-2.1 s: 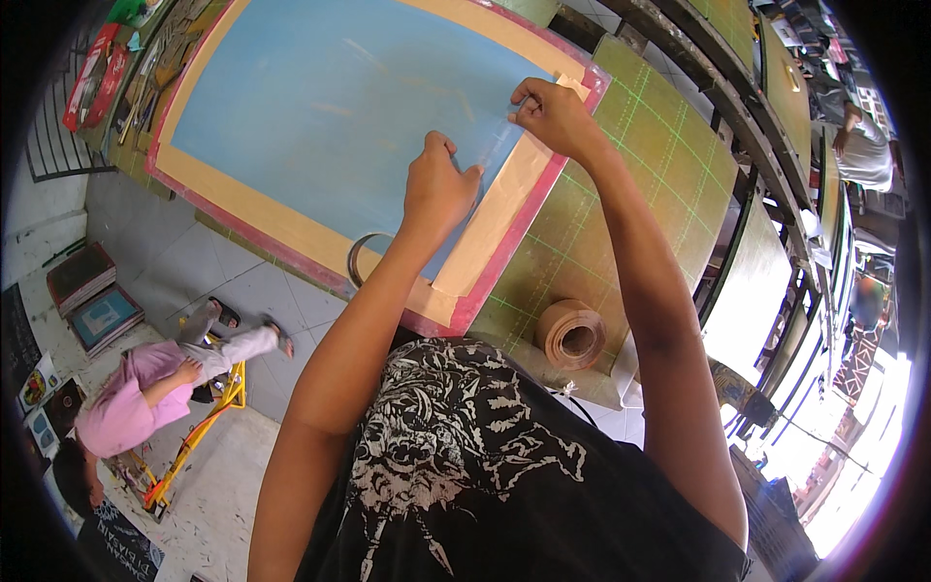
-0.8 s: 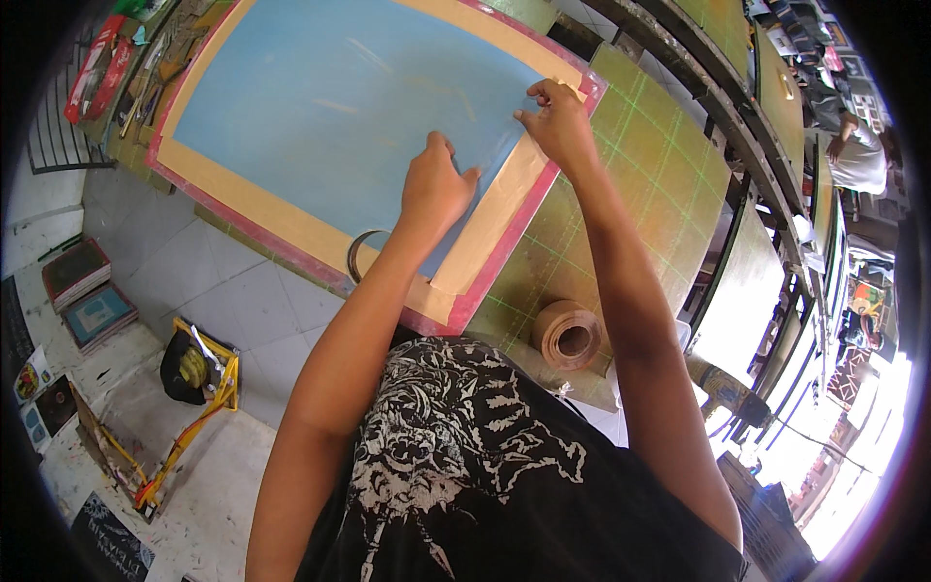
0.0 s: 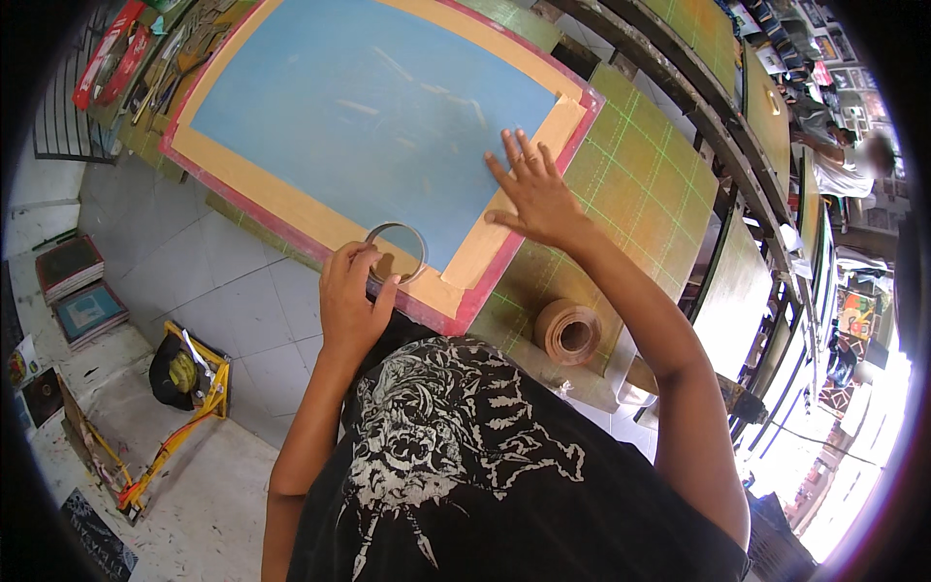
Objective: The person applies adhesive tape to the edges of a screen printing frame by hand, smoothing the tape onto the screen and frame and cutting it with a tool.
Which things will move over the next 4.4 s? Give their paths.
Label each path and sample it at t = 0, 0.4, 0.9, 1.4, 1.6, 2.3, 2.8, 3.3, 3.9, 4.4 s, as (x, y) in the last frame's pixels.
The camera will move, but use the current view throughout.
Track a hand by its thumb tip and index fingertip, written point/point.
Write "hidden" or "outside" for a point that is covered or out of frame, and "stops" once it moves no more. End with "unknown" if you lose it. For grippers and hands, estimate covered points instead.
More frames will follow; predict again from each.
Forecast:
thin roll of clear tape: (394, 253) (399, 251) (392, 242) (287, 250) (246, 273) (58, 299) (41, 304) (141, 124) stops
strip of clear tape: hidden hidden hidden hidden hidden (29, 346) (45, 229) hidden hidden (297, 68)
left hand: (393, 280)/(379, 256) (409, 281)/(394, 255) (396, 281)/(391, 270) (294, 290)/(283, 286) (240, 303)/(233, 297) (45, 322)/(36, 328) unknown
right hand: (484, 216)/(489, 155) (508, 181)/(506, 137) (489, 182)/(491, 149) (306, 276)/(311, 264) (250, 272)/(256, 263) unknown

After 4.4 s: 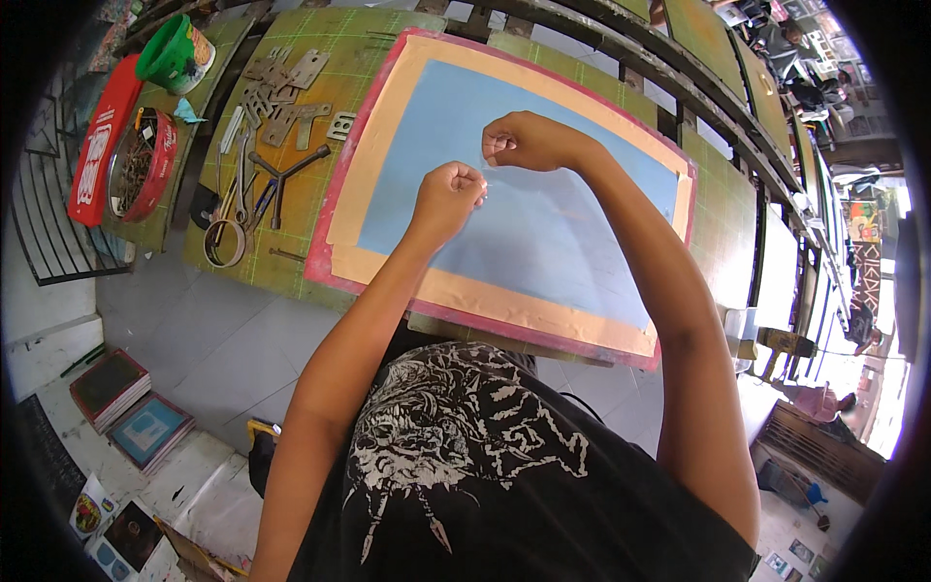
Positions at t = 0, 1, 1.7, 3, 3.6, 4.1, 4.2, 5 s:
left hand: (485, 183)/(480, 178) (474, 172)/(460, 174) (475, 175)/(459, 172) (345, 293)/(332, 296) (360, 238)/(337, 207) (332, 182)/(315, 193) (325, 183)/(310, 193) (315, 177)/(309, 190)
right hand: (496, 158)/(497, 157) (483, 152)/(476, 123) (483, 149)/(475, 125) (487, 166)/(502, 125) (468, 260)/(474, 219) (662, 263)/(677, 252) (637, 263)/(654, 242) (669, 252)/(680, 235)

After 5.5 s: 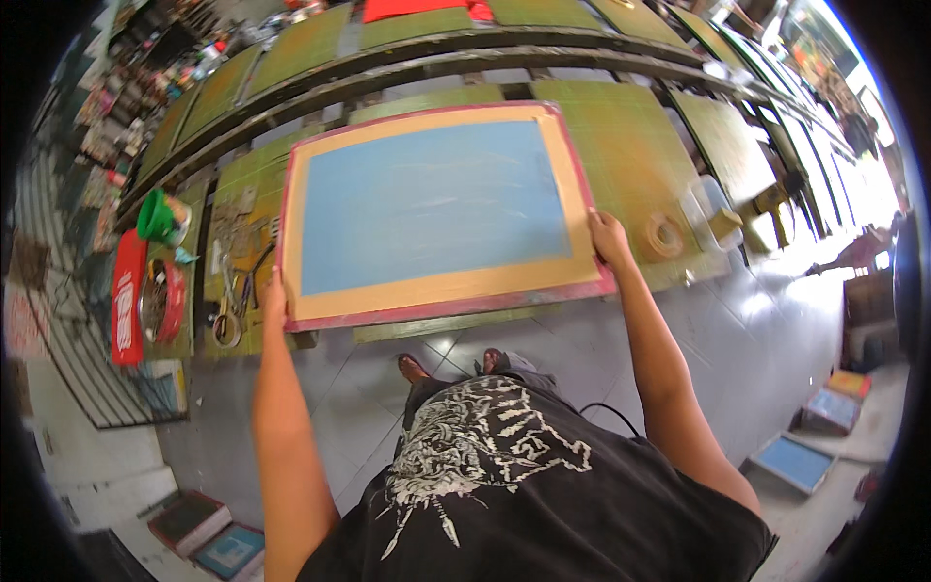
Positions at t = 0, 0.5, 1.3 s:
red-edged screen printing frame with blue mesh: (429, 208) (423, 191) (125, 465)
left hand: (270, 266)/(285, 278) (239, 282)/(253, 295) (201, 514)/(215, 509)
right hand: (592, 210)/(595, 216) (668, 203)/(640, 204) (105, 449)/(101, 429)

